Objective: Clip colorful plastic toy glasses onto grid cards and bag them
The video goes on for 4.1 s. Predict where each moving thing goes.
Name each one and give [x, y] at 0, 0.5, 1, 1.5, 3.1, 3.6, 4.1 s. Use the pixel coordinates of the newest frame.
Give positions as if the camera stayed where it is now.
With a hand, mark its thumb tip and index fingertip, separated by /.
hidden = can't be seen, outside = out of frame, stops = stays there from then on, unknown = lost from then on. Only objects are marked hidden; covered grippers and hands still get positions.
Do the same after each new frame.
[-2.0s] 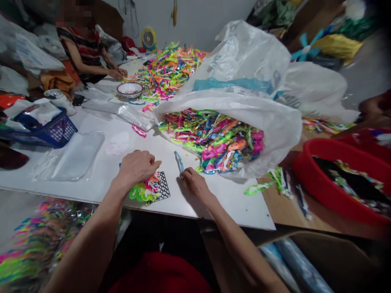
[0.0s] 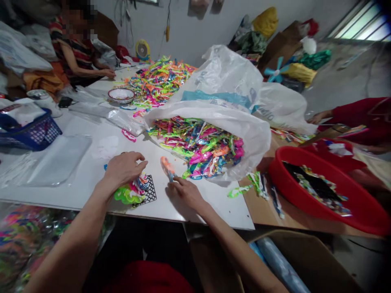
orange plastic toy glasses: [167, 168] [168, 169] [172, 176] [140, 182] hidden hidden hidden
blue plastic toy glasses: hidden [178, 170] [174, 178] [174, 178] hidden hidden hidden
green plastic toy glasses: hidden hidden hidden hidden [170, 152] [149, 168] [174, 171]
right hand: [175, 189]/[170, 187] [178, 180]/[178, 175] [159, 188]/[158, 185] [152, 195]/[149, 192] [176, 154]/[172, 151] [164, 170]/[163, 170] [155, 179]/[157, 184]

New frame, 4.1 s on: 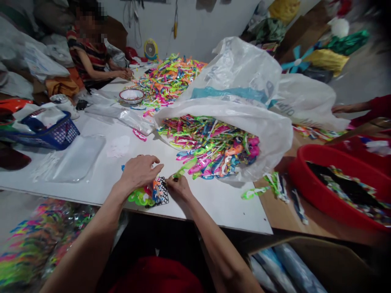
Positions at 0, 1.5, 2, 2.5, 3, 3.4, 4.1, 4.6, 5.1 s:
black grid card with colorful toys: [150, 193] [152, 188] [154, 186] [151, 190] [153, 191] [150, 189] [149, 187] [148, 186] [147, 184]
green plastic toy glasses: [185, 168] [156, 164] hidden hidden hidden hidden hidden hidden hidden
pink plastic toy glasses: hidden hidden [193, 156] [183, 146] [180, 164] [177, 169] hidden hidden hidden
pink plastic toy glasses: hidden hidden hidden hidden hidden hidden [183, 142] [177, 168] hidden
left hand: [163, 163]/[159, 163] [168, 162]/[158, 157] [151, 158]/[150, 159] [153, 160]/[155, 159] [160, 159]/[155, 155] [162, 159]/[156, 156] [155, 159]/[150, 165] [159, 158]/[151, 165] [158, 157]/[150, 162]
right hand: [166, 176]/[168, 181] [162, 174]/[162, 174] [201, 155]/[197, 154] [191, 161]/[191, 162] [176, 178]/[177, 177] [164, 178]/[163, 177] [193, 142]/[191, 143] [164, 179]/[163, 180] [185, 155]/[182, 154]

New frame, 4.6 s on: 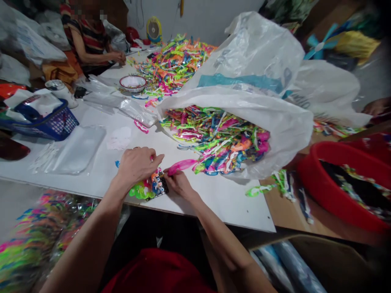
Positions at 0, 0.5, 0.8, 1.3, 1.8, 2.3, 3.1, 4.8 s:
blue plastic toy glasses: [186, 147] [184, 146] [182, 147] [177, 150] [168, 175] [174, 170] hidden hidden
pink plastic toy glasses: hidden hidden hidden hidden hidden [205, 159] [194, 155] hidden
right hand: [167, 177]/[165, 178] [189, 152]/[186, 151] [170, 156]/[168, 157] [178, 160]/[179, 161] [165, 183]/[163, 181] [163, 181]/[161, 180] [211, 153]/[207, 153] [205, 162]/[199, 159]

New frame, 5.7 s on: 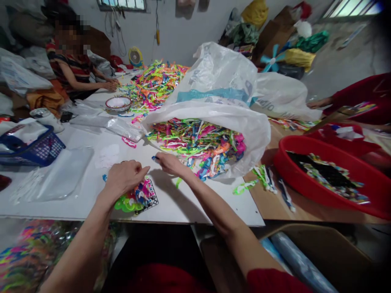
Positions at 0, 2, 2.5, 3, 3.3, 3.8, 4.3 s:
clear plastic bag: hidden [57, 175] [69, 174] outside outside hidden hidden
left hand: [150, 167]/[141, 176] [77, 171]/[72, 171] [72, 175]/[72, 177] outside outside unknown

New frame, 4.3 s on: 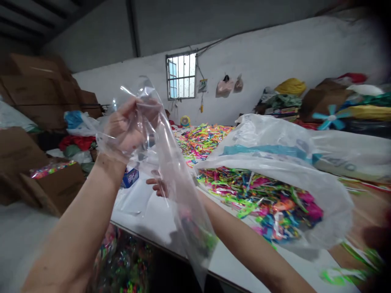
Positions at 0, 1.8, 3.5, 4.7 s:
black grid card with colorful toys: [197, 234] [197, 234] [197, 234] [209, 267]
clear plastic bag: [168, 163] outside [202, 170] [204, 214]
right hand: [160, 172]/[154, 178] [144, 251]/[151, 224] [215, 173]/[215, 178] [222, 235]/[217, 223]

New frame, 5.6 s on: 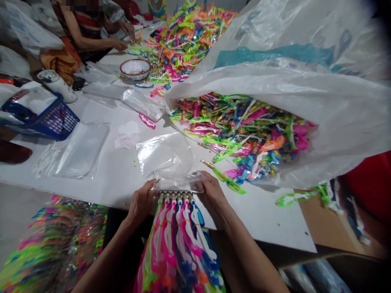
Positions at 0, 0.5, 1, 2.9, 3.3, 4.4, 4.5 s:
black grid card with colorful toys: [177, 243] [176, 256] [175, 248] [174, 231] [170, 190] [156, 201] [156, 201]
clear plastic bag: [170, 167] [174, 186] [174, 192] [170, 194] [171, 193] [152, 197] [152, 197]
left hand: [152, 187]/[157, 180] [159, 231]/[162, 205] [160, 232]/[160, 199] [142, 225]/[147, 222] [126, 190]/[127, 193] [116, 180]/[112, 173] [115, 180]/[112, 173]
right hand: [196, 175]/[192, 176] [201, 226]/[197, 212] [195, 223]/[192, 205] unknown

